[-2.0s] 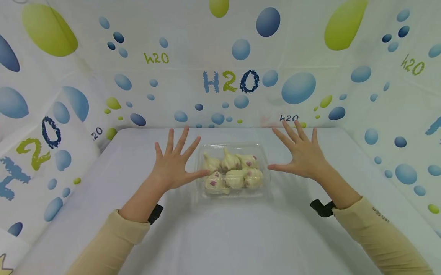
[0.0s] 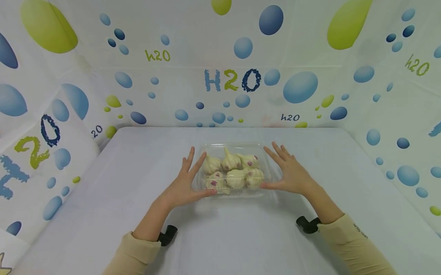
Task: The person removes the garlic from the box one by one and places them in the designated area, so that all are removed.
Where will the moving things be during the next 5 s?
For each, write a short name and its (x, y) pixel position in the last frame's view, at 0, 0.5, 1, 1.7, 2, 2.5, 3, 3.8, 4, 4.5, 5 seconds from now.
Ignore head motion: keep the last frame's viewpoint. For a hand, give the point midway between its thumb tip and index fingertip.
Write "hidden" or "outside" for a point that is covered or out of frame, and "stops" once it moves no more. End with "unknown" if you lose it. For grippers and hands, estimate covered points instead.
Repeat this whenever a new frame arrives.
clear plastic box's hinged lid: (233, 163) (233, 163) (233, 163) (233, 163) (233, 162) (234, 160) (234, 158) (235, 155) (234, 154) (235, 147) (235, 137)

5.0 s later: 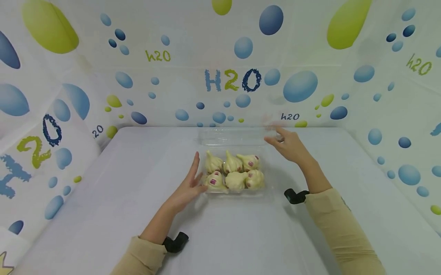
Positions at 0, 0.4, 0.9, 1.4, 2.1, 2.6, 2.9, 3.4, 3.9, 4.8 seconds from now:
clear plastic box's hinged lid: (235, 137) (234, 129) (233, 121) (232, 121) (230, 138) stops
right hand: (259, 133) (260, 125) (260, 129) (258, 133) (255, 138) (255, 139) (255, 138) (253, 140) (247, 142) (225, 150)

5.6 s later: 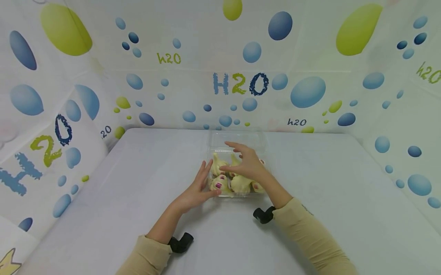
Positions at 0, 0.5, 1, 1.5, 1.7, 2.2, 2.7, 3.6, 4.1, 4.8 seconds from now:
white garlic bulb: (219, 167) (219, 167) (219, 167) (219, 167) (219, 167) (218, 165) (218, 163) (227, 156) (236, 155) (250, 153)
right hand: (217, 155) (212, 158) (209, 159) (207, 160) (206, 160) (204, 162) (206, 162) (216, 153) (225, 151) (240, 148)

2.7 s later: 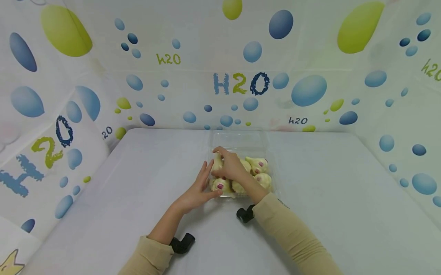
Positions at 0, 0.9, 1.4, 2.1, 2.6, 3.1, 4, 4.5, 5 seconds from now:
white garlic bulb: (219, 163) (228, 156) (237, 155) (251, 153) (264, 152) (275, 150) (294, 151) (292, 152) (288, 155)
right hand: (207, 162) (216, 153) (226, 151) (241, 148) (254, 147) (266, 145) (286, 145) (283, 149) (280, 150)

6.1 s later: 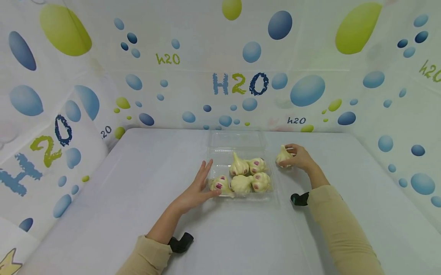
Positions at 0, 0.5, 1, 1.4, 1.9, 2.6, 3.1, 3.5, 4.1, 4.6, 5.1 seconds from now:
right hand: (276, 155) (275, 154) (279, 149) (282, 147) (282, 144) (271, 147) (258, 152) (249, 153) (237, 155) (231, 158) (226, 160)

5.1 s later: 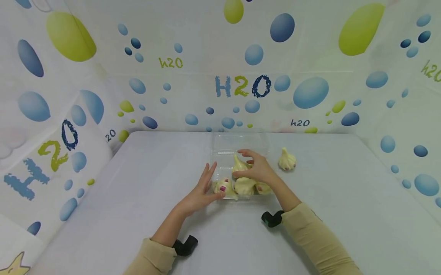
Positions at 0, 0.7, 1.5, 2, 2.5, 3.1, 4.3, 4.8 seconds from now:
white garlic bulb: (240, 169) (239, 169) (238, 168) (237, 167) (243, 160) (255, 157) (283, 153) (294, 151)
right hand: (230, 163) (227, 165) (227, 165) (228, 162) (235, 156) (247, 152) (277, 147) (289, 145)

